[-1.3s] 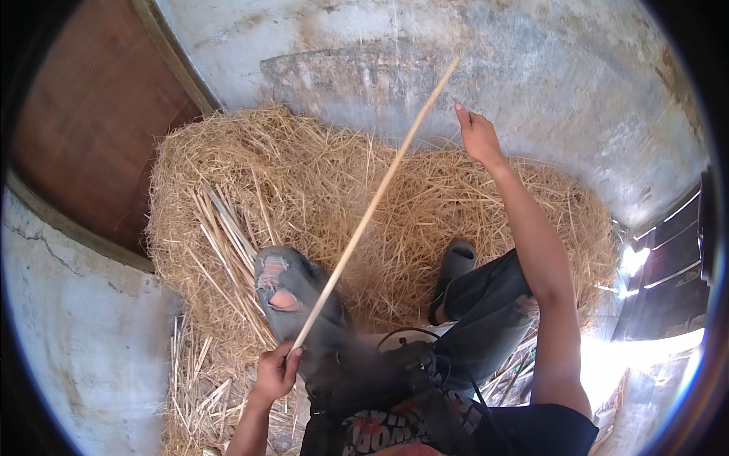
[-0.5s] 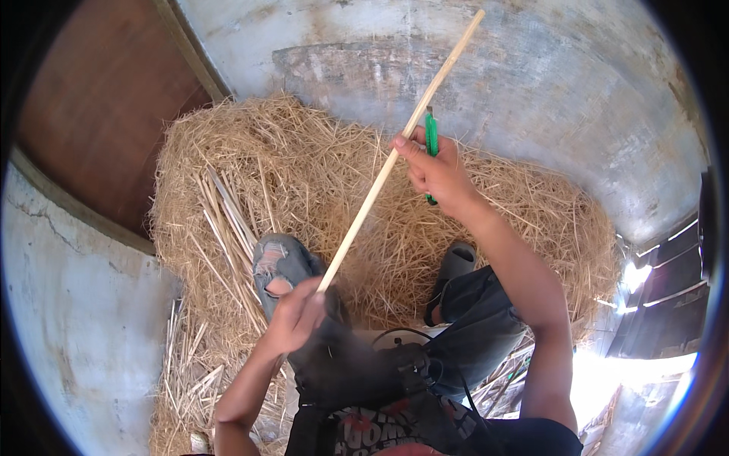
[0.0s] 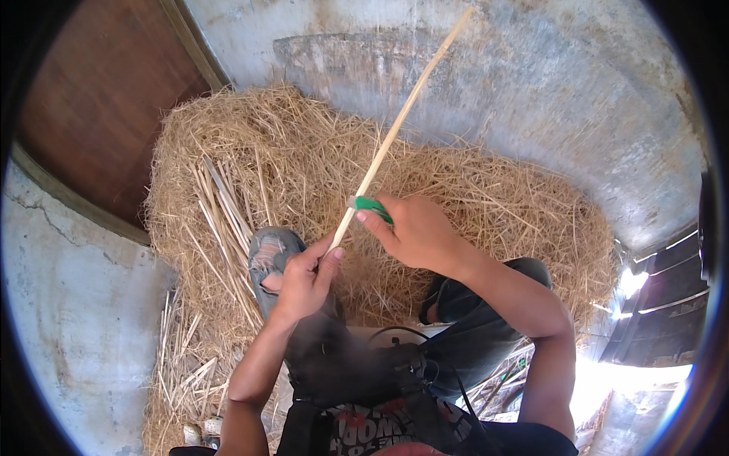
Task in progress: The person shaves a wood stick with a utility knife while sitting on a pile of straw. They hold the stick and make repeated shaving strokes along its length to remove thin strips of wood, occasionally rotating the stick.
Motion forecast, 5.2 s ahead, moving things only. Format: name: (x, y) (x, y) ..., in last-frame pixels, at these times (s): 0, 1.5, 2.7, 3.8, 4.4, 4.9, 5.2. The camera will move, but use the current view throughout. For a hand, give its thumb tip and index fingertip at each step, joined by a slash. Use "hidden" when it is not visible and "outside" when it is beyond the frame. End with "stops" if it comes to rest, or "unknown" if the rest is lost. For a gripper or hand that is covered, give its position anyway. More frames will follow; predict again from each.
long thin wooden stick: (382, 153) (392, 188) (341, 178) (308, 111) (269, 140) (365, 158) (364, 169)
green utility knife: (375, 209) (375, 226) hidden (410, 165) (452, 166) (465, 151) (450, 144)
left hand: (339, 253)/(339, 233) (310, 311)/(314, 294) (287, 325)/(292, 311) (337, 127)/(345, 124) (210, 135)/(218, 126) (197, 155)/(176, 159) (322, 193)/(323, 173)
right hand: (364, 218)/(379, 213) (362, 233)/(377, 232) (523, 102)/(516, 132) (386, 181)/(401, 183) (441, 186)/(445, 185) (458, 159)/(465, 160) (453, 155)/(453, 152)

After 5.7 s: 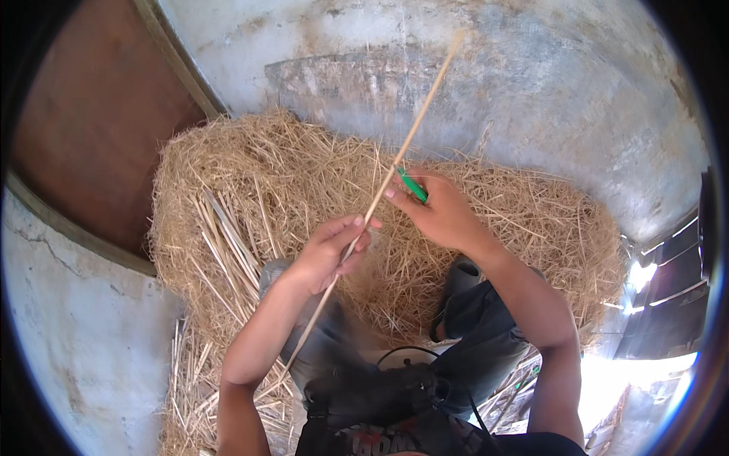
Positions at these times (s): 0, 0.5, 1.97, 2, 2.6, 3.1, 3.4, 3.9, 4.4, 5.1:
long thin wooden stick: (377, 199) (385, 212) (367, 173) (367, 174) (360, 186) (357, 191) (361, 194) (370, 223) (369, 202) (355, 230)
green utility knife: (415, 188) (442, 160) (369, 238) (369, 239) (370, 184) (352, 267) (364, 234) (406, 170) (371, 216) (510, 131)
left hand: (360, 220)/(377, 225) (353, 259)/(377, 256) (343, 253)/(350, 232) (343, 253)/(349, 232) (331, 274)/(339, 255) (329, 288)/(338, 266) (333, 300)/(342, 280) (308, 350)/(319, 333) (325, 320)/(336, 304) (276, 380)/(290, 371)
right hand: (389, 191)/(399, 192) (410, 154)/(411, 170) (363, 252)/(382, 242) (362, 255)/(381, 245) (365, 194)/(383, 210) (345, 277)/(369, 271) (360, 238)/(377, 239) (401, 176)/(412, 181) (368, 231)/(380, 228) (499, 126)/(501, 133)

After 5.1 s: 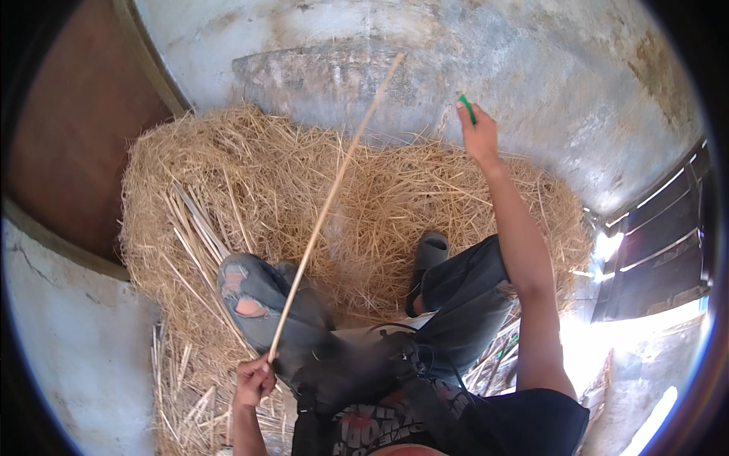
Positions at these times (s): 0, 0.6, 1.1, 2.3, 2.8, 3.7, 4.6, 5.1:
long thin wooden stick: (327, 206) (265, 215) (285, 215) (425, 261) (434, 245) (439, 235) (445, 237) (441, 226)
green utility knife: (468, 109) (350, 283) (387, 250) (438, 247) (427, 255) (405, 271) (417, 270) (469, 265)
left hand: (264, 364)/(276, 354) (303, 288)/(287, 269) (288, 305)/(282, 287) (353, 306)/(350, 303) (363, 299)/(362, 292) (381, 286)/(374, 290) (378, 289)/(375, 278) (377, 286)/(376, 278)
right hand: (458, 104)/(460, 112) (341, 301)/(355, 279) (373, 265)/(388, 253) (438, 254)/(432, 264) (426, 260)/(430, 268) (407, 277)/(409, 280) (398, 274)/(400, 278) (450, 260)/(453, 259)

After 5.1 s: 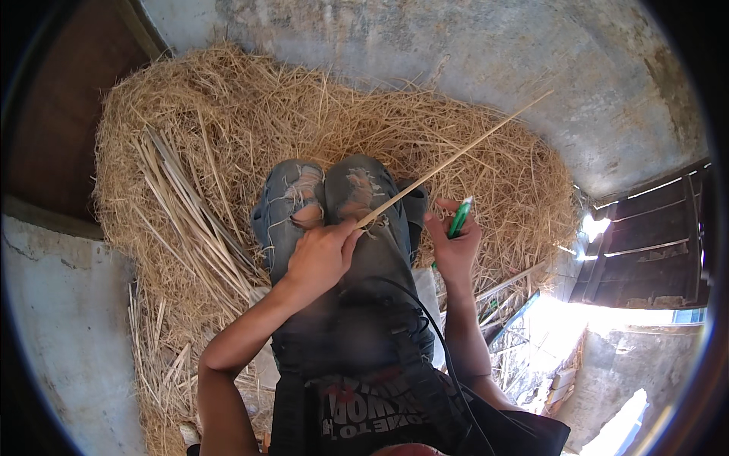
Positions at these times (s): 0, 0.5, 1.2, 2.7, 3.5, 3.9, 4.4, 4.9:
long thin wooden stick: (431, 174) (432, 183) (426, 182) (428, 183) (429, 183) (428, 185) (432, 192) (426, 181)
green utility knife: (458, 221) (401, 229) (412, 210) (389, 218) (415, 213) (403, 216) (408, 214) (419, 241)
left hand: (355, 236)/(354, 226) (357, 239)/(355, 229) (348, 243)/(339, 245) (362, 232)/(352, 233) (358, 236)/(347, 239) (359, 238)/(346, 240) (362, 239)/(352, 238) (366, 258)/(363, 234)
right hand: (437, 213)/(441, 212) (383, 220)/(383, 214) (411, 215)/(412, 222) (387, 222)/(388, 234) (382, 217)/(390, 214) (382, 220)/(386, 219) (382, 233)/(383, 232) (402, 271)/(398, 267)

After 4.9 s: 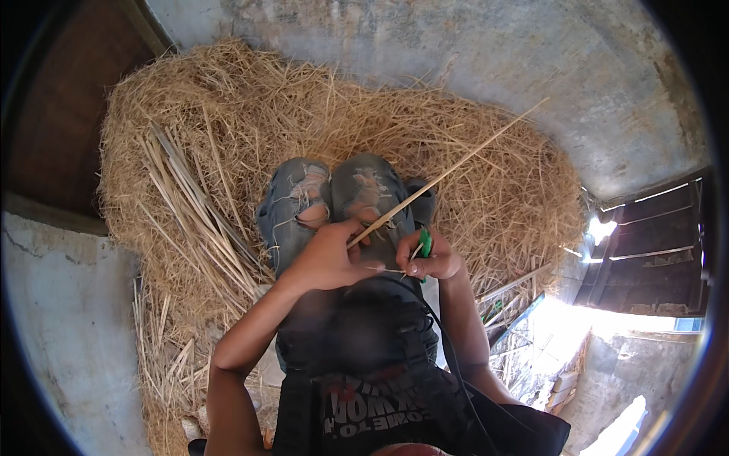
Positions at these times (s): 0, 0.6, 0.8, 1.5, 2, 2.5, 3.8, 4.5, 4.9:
long thin wooden stick: (433, 182) (424, 135) (438, 156) (435, 187) (430, 190) (436, 191) (432, 190) (441, 173) (446, 163)
green utility knife: (425, 243) (507, 266) (502, 228) (410, 215) (403, 219) (396, 224) (393, 263) (422, 302) (521, 231)
left hand: (371, 259)/(369, 235) (348, 216)/(351, 203) (357, 232)/(360, 223) (371, 245)/(367, 246) (370, 246)/(365, 248) (372, 244)/(367, 248) (368, 244)/(367, 239) (378, 230)/(376, 229) (361, 228)/(359, 241)
right hand: (407, 274)/(403, 269) (502, 283)/(486, 288) (507, 203)/(499, 201) (408, 218)/(411, 232) (398, 223)/(405, 240) (396, 227)/(404, 255) (369, 274)/(387, 276) (412, 332)/(427, 318) (553, 202)/(538, 194)

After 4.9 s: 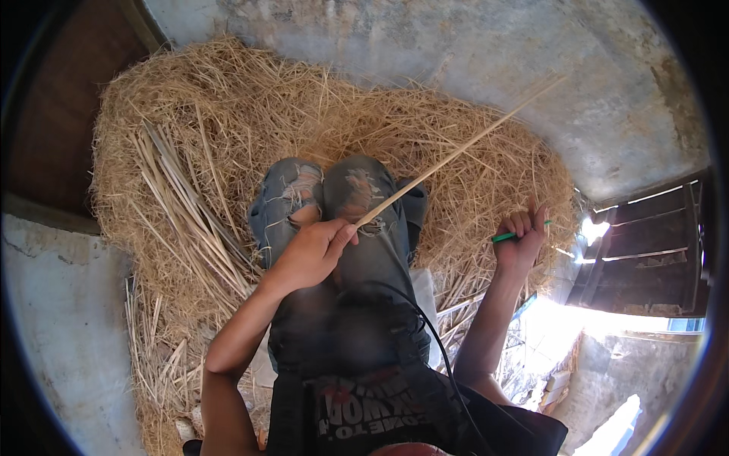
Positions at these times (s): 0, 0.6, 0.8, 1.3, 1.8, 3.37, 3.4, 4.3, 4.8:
long thin wooden stick: (439, 165) (445, 183) (442, 184) (422, 190) (420, 185) (431, 175) (430, 175) (428, 178) (420, 180)
green utility knife: (514, 234) (436, 213) (443, 211) (408, 214) (394, 219) (400, 217) (403, 217) (411, 209) (398, 212)
left hand: (353, 231)/(351, 243) (360, 242)/(355, 254) (355, 250)/(353, 257) (335, 255)/(336, 256) (342, 249)/(342, 257) (352, 245)/(349, 251) stops
right hand: (546, 205)/(531, 196) (409, 205)/(410, 209) (416, 200)/(415, 201) (410, 219)/(411, 232) (395, 221)/(397, 236) (397, 224)/(395, 241) (400, 225)/(396, 241) (411, 214)/(411, 228) (397, 216)/(397, 229)

